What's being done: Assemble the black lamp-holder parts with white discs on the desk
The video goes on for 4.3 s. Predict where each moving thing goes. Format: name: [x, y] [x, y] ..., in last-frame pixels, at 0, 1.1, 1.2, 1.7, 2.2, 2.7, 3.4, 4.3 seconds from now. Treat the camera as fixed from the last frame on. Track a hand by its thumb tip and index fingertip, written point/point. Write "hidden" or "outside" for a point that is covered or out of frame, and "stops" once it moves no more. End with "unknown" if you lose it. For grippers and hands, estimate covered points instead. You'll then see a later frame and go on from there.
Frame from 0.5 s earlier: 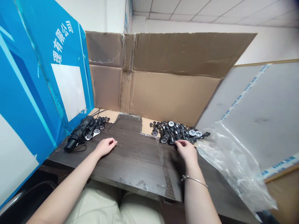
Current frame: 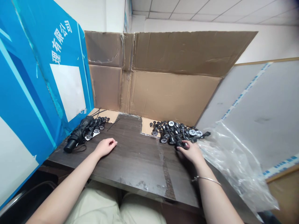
black lamp-holder part with small white disc: hidden hidden hidden [192, 145] [191, 147] [195, 147] [206, 144] [186, 133]
black lamp-holder part with metal stem: [180, 144] [184, 144] [184, 144] [178, 150] stops
right hand: [179, 146]/[181, 143] [187, 146]/[185, 140] [187, 146]/[185, 141] [194, 144]/[193, 141] [191, 145]/[189, 140] [186, 144]/[190, 141] [202, 143]/[207, 141] [183, 133]/[189, 130]

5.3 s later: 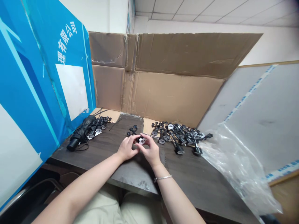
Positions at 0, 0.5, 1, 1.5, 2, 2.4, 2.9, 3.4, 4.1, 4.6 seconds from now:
left hand: [139, 147]/[140, 136] [136, 145]/[136, 134] [135, 146]/[137, 134] [136, 146]/[137, 134] [136, 145]/[137, 134] [135, 143]/[137, 133] stops

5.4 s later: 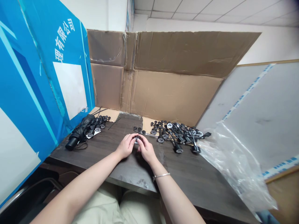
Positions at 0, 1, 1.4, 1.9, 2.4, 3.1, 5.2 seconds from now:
black lamp-holder part with small white disc: [136, 140] [136, 140] [136, 140] [136, 139] [131, 135] [93, 125] [90, 126]
left hand: [134, 140]/[138, 135] [134, 139]/[138, 135] [134, 139]/[138, 135] [135, 141]/[138, 134] [134, 139]/[133, 132] [96, 126]/[92, 121] unknown
right hand: [138, 140]/[136, 136] [138, 140]/[136, 135] [138, 140]/[136, 135] [135, 145]/[136, 135] [136, 145]/[137, 135] [135, 144]/[136, 136] [135, 146]/[132, 144]

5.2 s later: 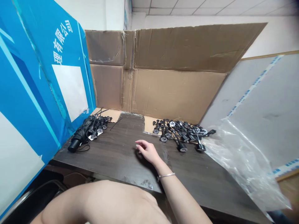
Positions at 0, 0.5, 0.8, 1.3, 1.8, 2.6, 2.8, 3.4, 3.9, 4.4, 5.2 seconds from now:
black lamp-holder part with large white disc: [201, 148] [201, 148] [201, 148] [201, 148] [201, 148] [194, 142] [195, 143] [196, 142] [193, 141] stops
black lamp-holder part with grey-white disc: [164, 139] [164, 139] [164, 139] [164, 138] [174, 133] [177, 134] stops
right hand: [137, 146]/[135, 144] [137, 146]/[134, 145] [148, 141]/[146, 139] [160, 138]/[163, 133] [173, 132]/[175, 132] [192, 142]/[196, 139] [196, 143]/[199, 140] [193, 143]/[192, 140] [193, 141]/[197, 136] [189, 141]/[195, 138] [194, 138]/[197, 137]

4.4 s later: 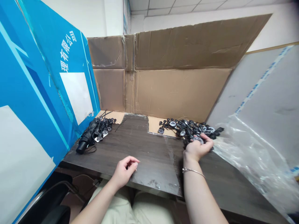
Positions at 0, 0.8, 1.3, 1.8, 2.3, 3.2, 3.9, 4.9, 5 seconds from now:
right hand: [195, 139]/[201, 136] [201, 137]/[203, 136] [200, 136]/[203, 135] [198, 134]/[202, 134] [198, 133]/[202, 134] [201, 133]/[202, 134] [199, 132]/[197, 132] [195, 132]/[202, 132] [189, 132]/[199, 132]

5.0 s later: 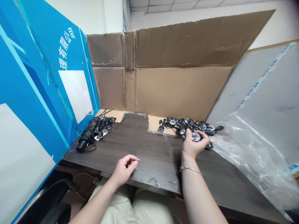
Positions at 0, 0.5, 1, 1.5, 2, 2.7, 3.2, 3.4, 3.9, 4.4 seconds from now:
black lamp-holder part with large white disc: [196, 137] [196, 130] [200, 124] stops
black lamp-holder part with grey-white disc: [182, 131] [182, 131] [181, 131] [186, 126] [196, 119] [194, 133] [195, 134] [197, 135] [194, 133] [194, 134]
right hand: [189, 130]/[198, 130] [193, 134]/[190, 127] [179, 132]/[181, 128] [181, 125]/[183, 124] [195, 117]/[201, 116] [193, 133]/[192, 129] [197, 133]/[195, 129] [199, 133]/[195, 128] [195, 134]/[196, 129] [194, 134]/[196, 131]

